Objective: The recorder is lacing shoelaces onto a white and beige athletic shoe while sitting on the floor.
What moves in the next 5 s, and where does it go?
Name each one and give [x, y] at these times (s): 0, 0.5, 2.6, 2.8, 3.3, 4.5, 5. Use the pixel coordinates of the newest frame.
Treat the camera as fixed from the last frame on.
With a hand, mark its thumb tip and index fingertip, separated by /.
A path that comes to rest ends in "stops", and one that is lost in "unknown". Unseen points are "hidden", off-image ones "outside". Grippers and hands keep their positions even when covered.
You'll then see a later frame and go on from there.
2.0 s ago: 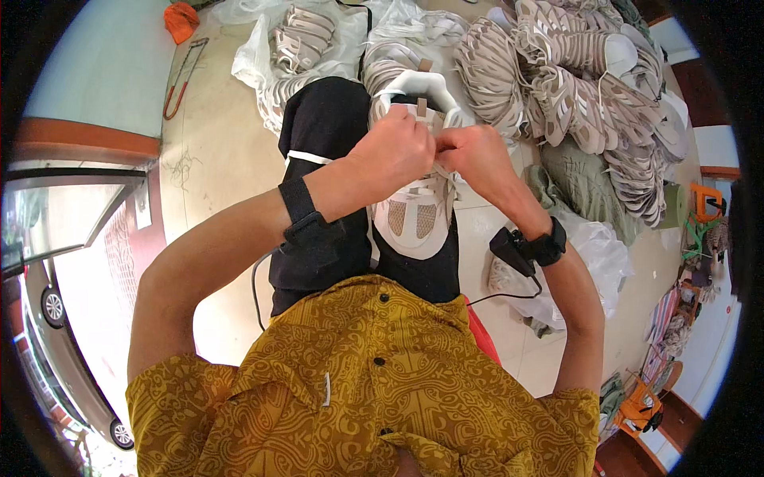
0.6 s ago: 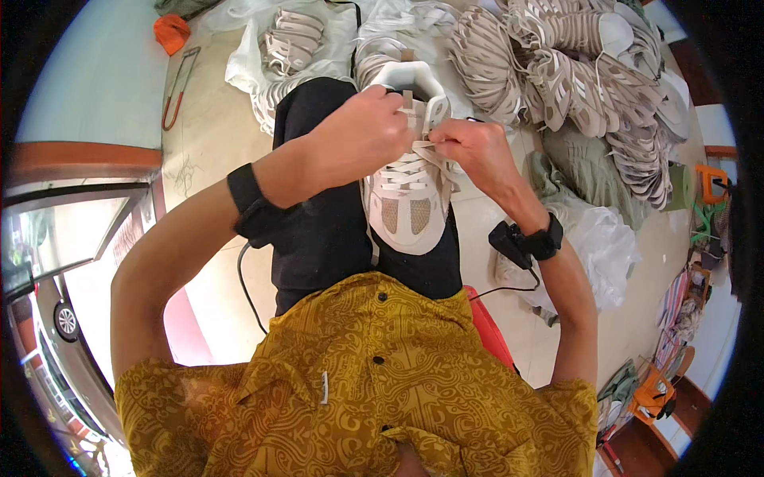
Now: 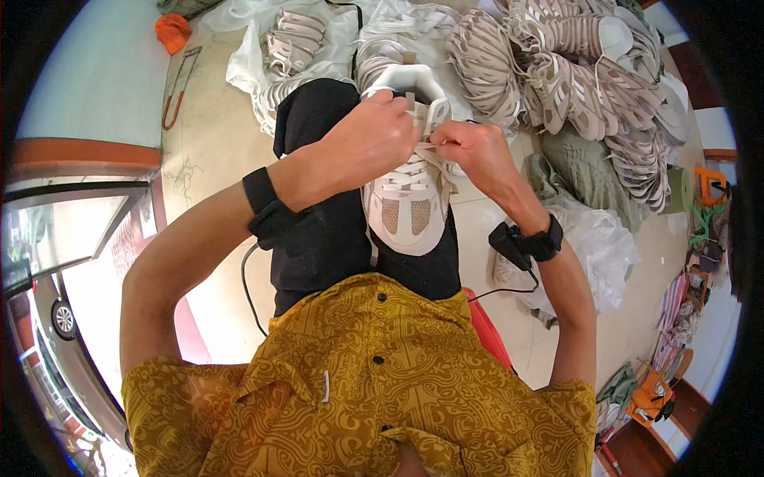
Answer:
white flat shoelace: [415, 160] [407, 153] [415, 157] [412, 165] [408, 155] [405, 155] [399, 153]
left hand: [390, 143]/[395, 137] [189, 96]/[188, 90] [415, 146]/[427, 122] [422, 152]/[429, 128] [382, 141]/[393, 129] [366, 136]/[356, 139] [307, 116]/[302, 113]
right hand: [440, 145]/[438, 144] [533, 123]/[530, 117] [434, 159]/[438, 149] [422, 154]/[423, 147] [450, 146]/[443, 140] [446, 171]/[450, 169] [421, 154]/[426, 151]

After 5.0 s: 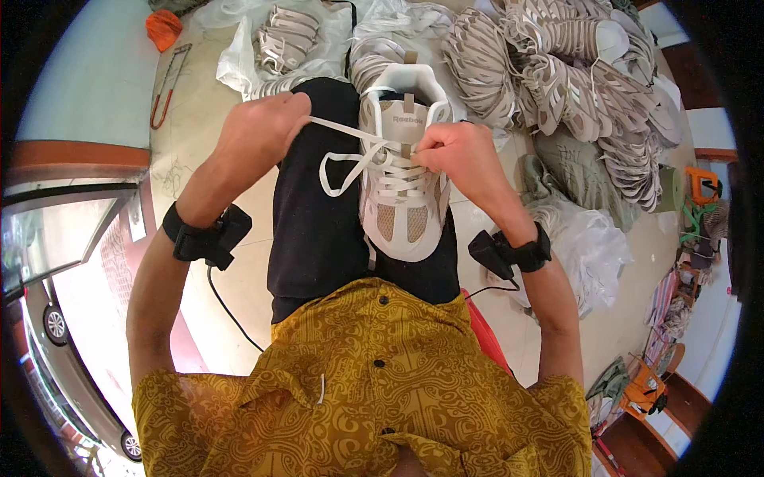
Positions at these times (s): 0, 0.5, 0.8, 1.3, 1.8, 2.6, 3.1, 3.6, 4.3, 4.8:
white flat shoelace: [400, 157] [403, 155] [403, 157] [411, 158] [414, 159] [406, 163] [407, 165] [407, 157] [419, 155] [419, 155]
left hand: [305, 118]/[299, 114] [251, 93]/[249, 83] [353, 172]/[342, 156] [359, 178]/[361, 170] [398, 159]/[410, 130] [402, 115]/[419, 113] [407, 148]/[418, 128] [379, 148]/[397, 131] [406, 146]/[417, 133] [407, 140]/[420, 130]
right hand: [422, 158]/[426, 154] [441, 150]/[434, 134] [431, 140]/[418, 133] [549, 138]/[544, 124] [528, 148]/[521, 134] [416, 149]/[407, 122] [422, 151]/[408, 123] [454, 149]/[449, 117] [538, 125]/[527, 107] [511, 154]/[499, 144]

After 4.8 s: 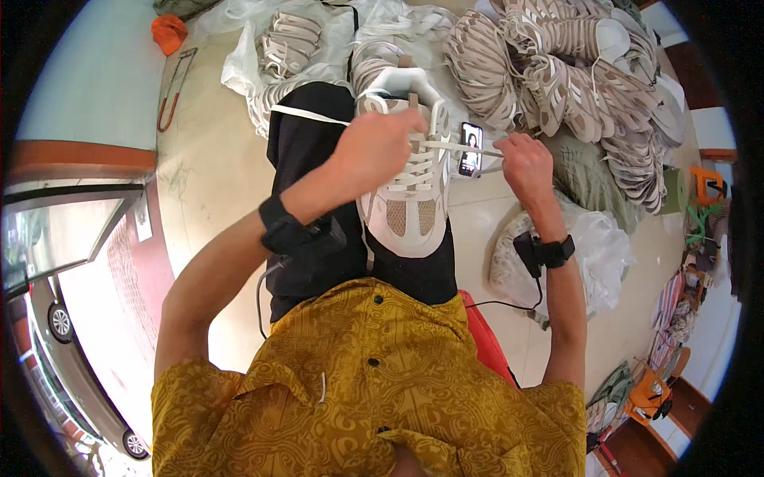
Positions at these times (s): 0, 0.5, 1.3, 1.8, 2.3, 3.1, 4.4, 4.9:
white flat shoelace: [417, 156] [407, 157] [408, 152] [412, 153] [406, 152] [403, 154] [411, 158] [395, 160]
left hand: [403, 141]/[416, 130] [380, 140]/[396, 122] [353, 137]/[348, 134] [351, 132]/[346, 132] [351, 136]/[349, 132] [354, 122]/[362, 103] [364, 142]/[365, 111] [311, 137]/[314, 129]
right hand: [510, 154]/[498, 145] [508, 146]/[502, 144] [585, 154]/[585, 146] [552, 168]/[548, 156] [453, 143]/[454, 144] [450, 132]/[441, 107] [457, 164]/[461, 142] [439, 170]/[442, 166]

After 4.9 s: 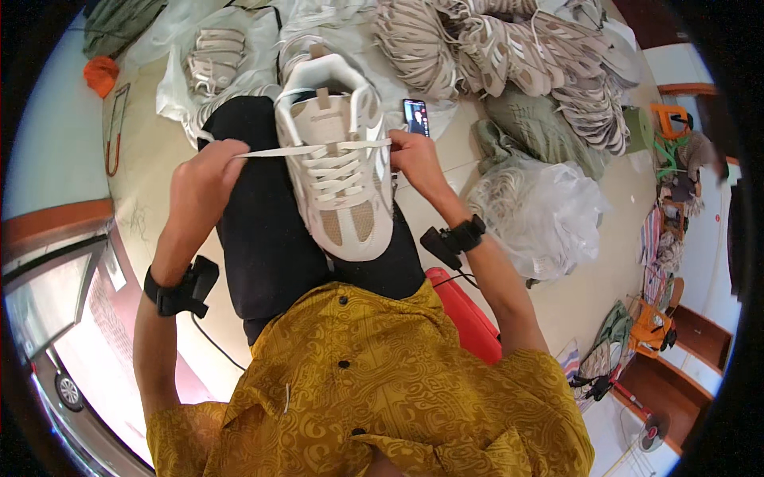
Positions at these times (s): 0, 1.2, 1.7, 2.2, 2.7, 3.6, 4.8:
white and beige athletic shoe: [334, 159] [337, 160] [338, 160] [342, 161] [361, 156] [356, 158] [337, 166]
white flat shoelace: [333, 157] [335, 157] [337, 156] [343, 157] [367, 149] [358, 151] [332, 156]
left hand: [239, 156]/[241, 147] [169, 204]/[167, 194] [174, 204]/[170, 204] [180, 204]/[186, 203] [139, 189]/[149, 179] [103, 228]/[109, 218] [293, 142]/[295, 132]
right hand: [384, 155]/[386, 150] [437, 169]/[437, 173] [506, 166]/[501, 166] [528, 174]/[525, 172] [576, 169]/[569, 156] [615, 189]/[611, 181] [342, 160]/[335, 143]

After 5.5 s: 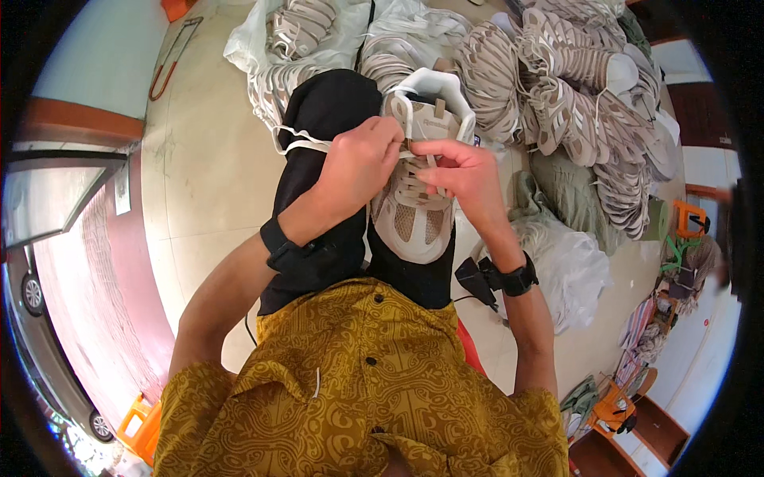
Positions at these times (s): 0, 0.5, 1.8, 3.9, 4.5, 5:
left hand: [392, 143]/[394, 136] [392, 154]/[403, 144] [395, 148]/[381, 147] [423, 151]/[414, 156] [416, 135]/[420, 145] [429, 147]/[432, 158]
right hand: [421, 176]/[415, 151] [483, 174]/[478, 158] [425, 164]/[422, 164] [444, 157]/[453, 138] [445, 177]/[448, 158] [398, 185]/[408, 178]

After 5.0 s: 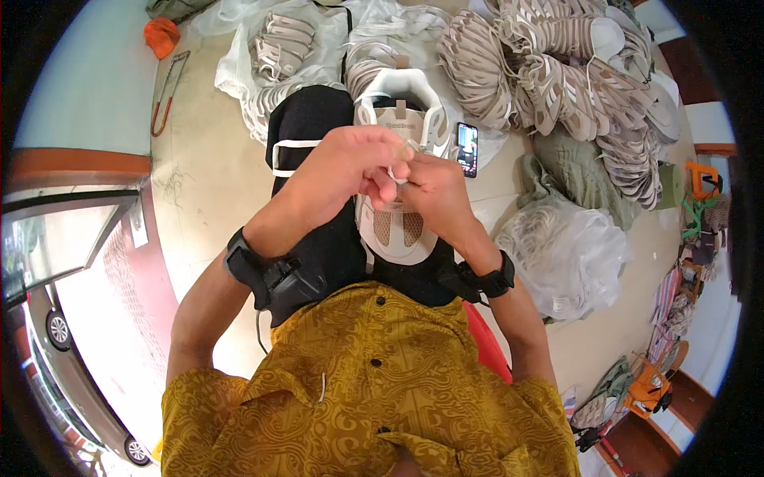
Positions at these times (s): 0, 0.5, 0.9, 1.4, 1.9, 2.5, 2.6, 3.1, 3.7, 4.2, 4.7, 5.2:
white flat shoelace: [401, 167] [402, 159] [404, 159] [414, 158] [410, 159] [411, 160] [413, 161] [410, 160] [408, 161] [411, 159] [413, 158] [403, 156]
left hand: [400, 147]/[408, 158] [217, 136]/[217, 136] [187, 134]/[190, 138] [376, 168]/[375, 155] [374, 153]/[373, 149] [381, 161]/[381, 150] [385, 163]/[381, 155] [389, 166]/[381, 160] [376, 157]/[385, 151] [367, 138]/[374, 134] [381, 149]/[387, 140] [366, 132]/[368, 128]
right hand: [383, 188]/[393, 180] [547, 148]/[535, 145] [624, 145]/[614, 136] [635, 137]/[625, 128] [637, 134]/[628, 124] [619, 128]/[610, 123] [617, 128]/[608, 123] [611, 133]/[603, 129] [608, 136]/[601, 130] [632, 129]/[626, 120] [643, 122]/[639, 116] [509, 111]/[504, 85]

